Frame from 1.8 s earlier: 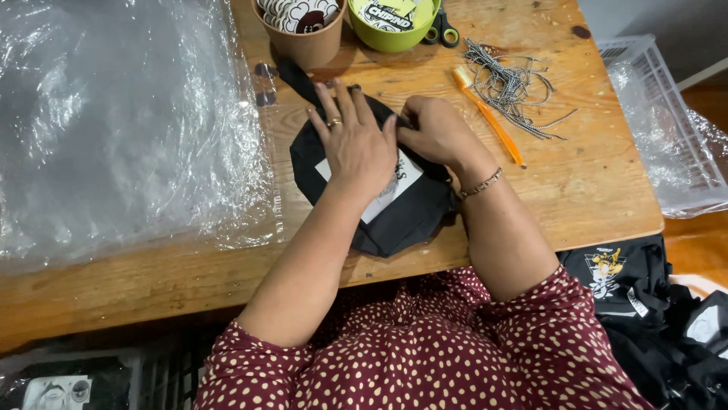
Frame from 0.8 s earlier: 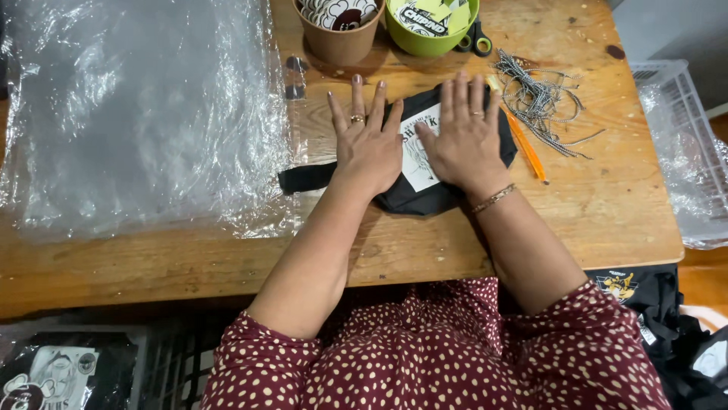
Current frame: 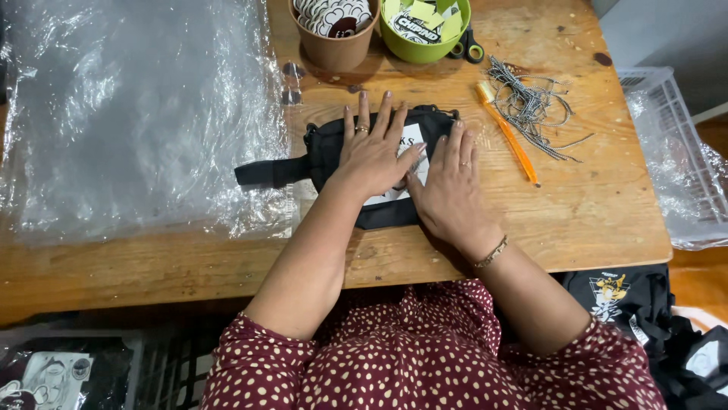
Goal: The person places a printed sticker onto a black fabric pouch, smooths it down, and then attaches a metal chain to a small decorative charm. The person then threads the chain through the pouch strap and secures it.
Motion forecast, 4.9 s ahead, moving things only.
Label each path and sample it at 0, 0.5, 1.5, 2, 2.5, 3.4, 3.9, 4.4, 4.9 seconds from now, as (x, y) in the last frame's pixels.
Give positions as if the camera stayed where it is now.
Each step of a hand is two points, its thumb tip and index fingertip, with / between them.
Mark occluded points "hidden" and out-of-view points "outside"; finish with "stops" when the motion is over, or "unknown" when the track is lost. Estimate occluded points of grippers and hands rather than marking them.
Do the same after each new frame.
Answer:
black fabric pouch with white Shanks print: (387, 166) (388, 188) stops
skull-and-crossbones tag: hidden hidden (343, 11) (378, 43) (402, 114) (394, 161) (399, 163) (403, 160) (404, 159)
left hand: (422, 143)/(404, 106) (366, 52)/(368, 63) outside (373, 5)/outside (400, 112)/(397, 99) (409, 156)/(408, 130) (412, 155)/(411, 138) (410, 147)/(412, 136) (412, 145)/(414, 134)
right hand: (404, 178)/(443, 141) (408, 117)/(418, 120) (352, 8)/outside (397, 26)/(402, 32) (424, 118)/(425, 112) (405, 139)/(401, 134) (426, 124)/(425, 121) (516, 115)/(504, 106) (510, 114)/(503, 115)

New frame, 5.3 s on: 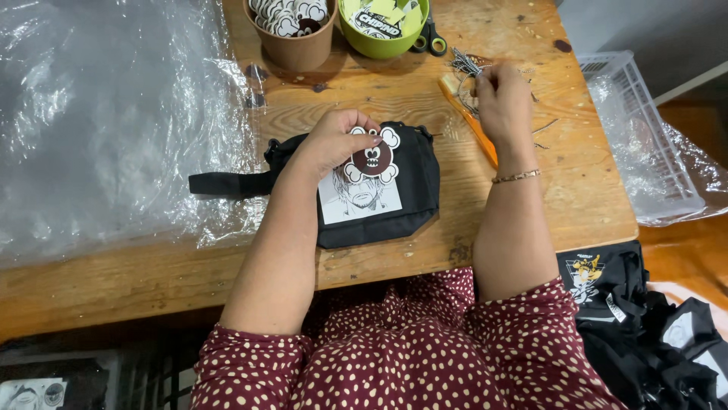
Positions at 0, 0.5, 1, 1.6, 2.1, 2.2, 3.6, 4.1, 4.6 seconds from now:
skull-and-crossbones tag: (372, 155) (374, 155) (374, 131) (373, 122) (375, 119) (378, 120) (387, 124) (390, 123) (392, 141)
thin silver chain: (478, 75) (449, 116) (401, 120) (379, 109) (385, 107) (388, 107) (391, 107) (393, 106) (397, 114)
left hand: (379, 143)/(380, 132) (377, 138)/(379, 132) (377, 112)/(374, 99) (375, 105)/(373, 93) (378, 108)/(376, 87) (382, 110)/(381, 87) (389, 114)/(392, 96) (388, 117)/(388, 92) (395, 117)/(398, 116)
right hand: (484, 80)/(479, 85) (455, 83)/(448, 76) (395, 113)/(393, 107) (389, 111)/(378, 100) (391, 108)/(396, 94) (393, 108)/(402, 96) (394, 108)/(397, 101) (393, 110)/(394, 98) (398, 119)/(400, 112)

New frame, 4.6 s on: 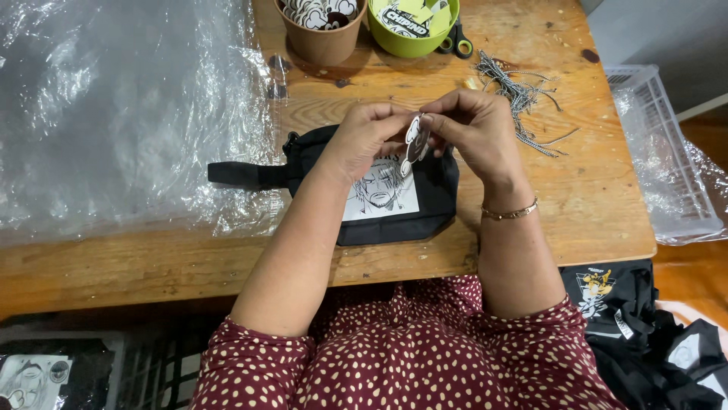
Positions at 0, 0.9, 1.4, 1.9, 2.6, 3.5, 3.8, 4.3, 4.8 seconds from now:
skull-and-crossbones tag: (415, 142) (416, 150) (399, 174) (398, 170) (406, 164) (403, 175) (406, 174) (412, 174) (416, 168)
thin silver chain: (422, 115) (414, 115) (406, 130) (409, 127) (411, 119) (414, 116) (421, 126) (419, 133) (417, 135)
left hand: (421, 118)/(423, 117) (406, 103)/(411, 109) (395, 101)/(390, 106) (394, 103)/(390, 110) (396, 103)/(395, 110) (403, 97)/(402, 104) (409, 122)/(399, 120) stops
right hand: (423, 120)/(425, 113) (423, 131)/(426, 123) (405, 145)/(401, 137) (432, 145)/(428, 134) (415, 112)/(407, 107) (412, 116)/(411, 119) (416, 133)/(418, 137) (424, 137)/(423, 139) (426, 137)/(425, 136)

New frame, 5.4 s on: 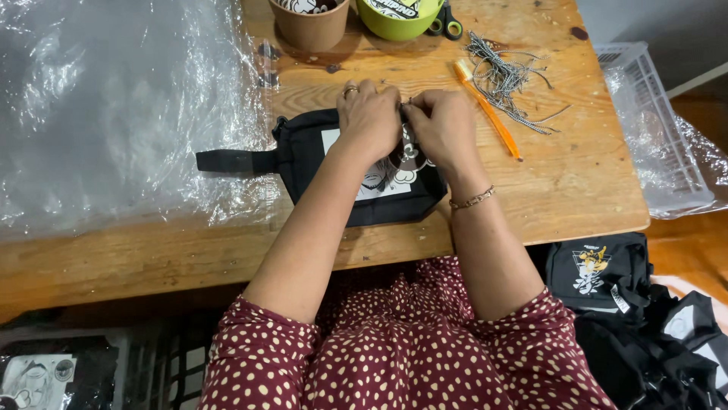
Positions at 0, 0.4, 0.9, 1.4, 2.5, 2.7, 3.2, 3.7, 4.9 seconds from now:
thin silver chain: (404, 117) (415, 113) (415, 112) (417, 112) (420, 108) stops
left hand: (396, 106)/(392, 109) (408, 102)/(410, 109) (395, 103)/(402, 112) (398, 106)/(391, 110) (400, 100)/(401, 95) (400, 104)/(408, 99) (409, 109)/(398, 98) (403, 119)/(398, 117) (397, 102)/(398, 110)
right hand: (407, 109)/(406, 107) (425, 102)/(419, 105) (419, 106)/(416, 112) (417, 104)/(418, 113) (423, 101)/(422, 110) (421, 102)/(419, 110) (422, 102)/(421, 113) (423, 101)/(416, 106) (426, 100)/(421, 102)

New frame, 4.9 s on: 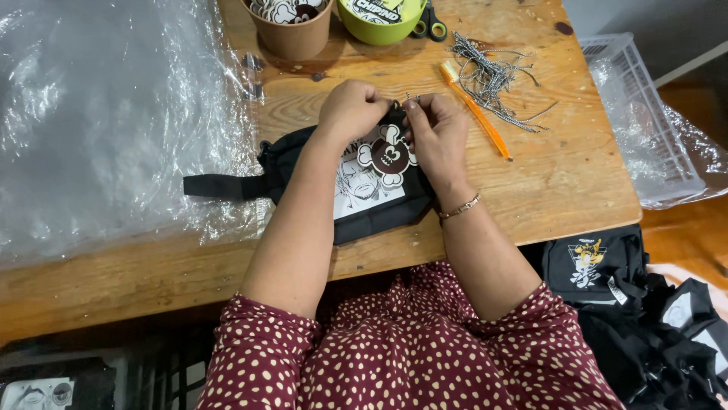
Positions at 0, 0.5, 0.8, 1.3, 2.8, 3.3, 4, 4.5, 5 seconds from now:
skull-and-crossbones tag: (389, 156) (392, 156) (394, 158) (398, 162) (395, 169) (394, 170) (394, 173) (394, 172) (390, 167)
left hand: (385, 107)/(386, 114) (386, 107)/(383, 111) (380, 102)/(378, 90) (382, 102)/(382, 94) (387, 122)/(401, 121) (389, 126)/(402, 114) (383, 133)/(401, 123) (388, 135)/(398, 120) (383, 116)/(390, 103)

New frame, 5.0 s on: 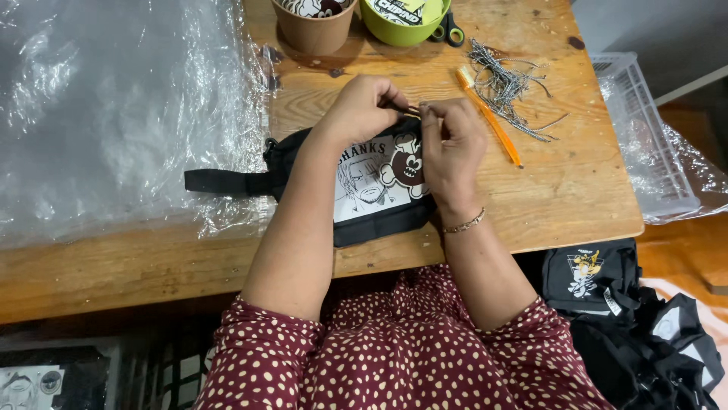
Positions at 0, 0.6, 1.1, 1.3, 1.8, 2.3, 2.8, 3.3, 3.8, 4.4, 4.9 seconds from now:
skull-and-crossbones tag: (408, 166) (398, 171) (394, 174) (392, 174) (393, 175) (392, 174) (394, 175) (397, 175) stops
thin silver chain: (419, 110) (398, 112) (395, 117) (389, 123) (388, 123) (388, 122) (393, 121) (401, 116) (413, 110) stops
left hand: (401, 116)/(408, 104) (391, 113)/(391, 93) (390, 110)/(383, 99) (386, 112)/(380, 98) (386, 112)/(368, 89) (397, 110)/(365, 84) (386, 121)/(362, 83) (394, 121)/(369, 78) (404, 123)/(405, 105) (394, 136)/(401, 130) (404, 126)/(409, 120)
right hand: (424, 105)/(423, 111) (401, 115)/(401, 113) (394, 121)/(395, 118) (388, 126)/(389, 125) (390, 127)/(390, 124) (390, 127)/(391, 122) (396, 127)/(396, 121) (404, 120)/(403, 114) (414, 113)/(412, 113) (415, 110)/(413, 110) (417, 109)/(415, 108)

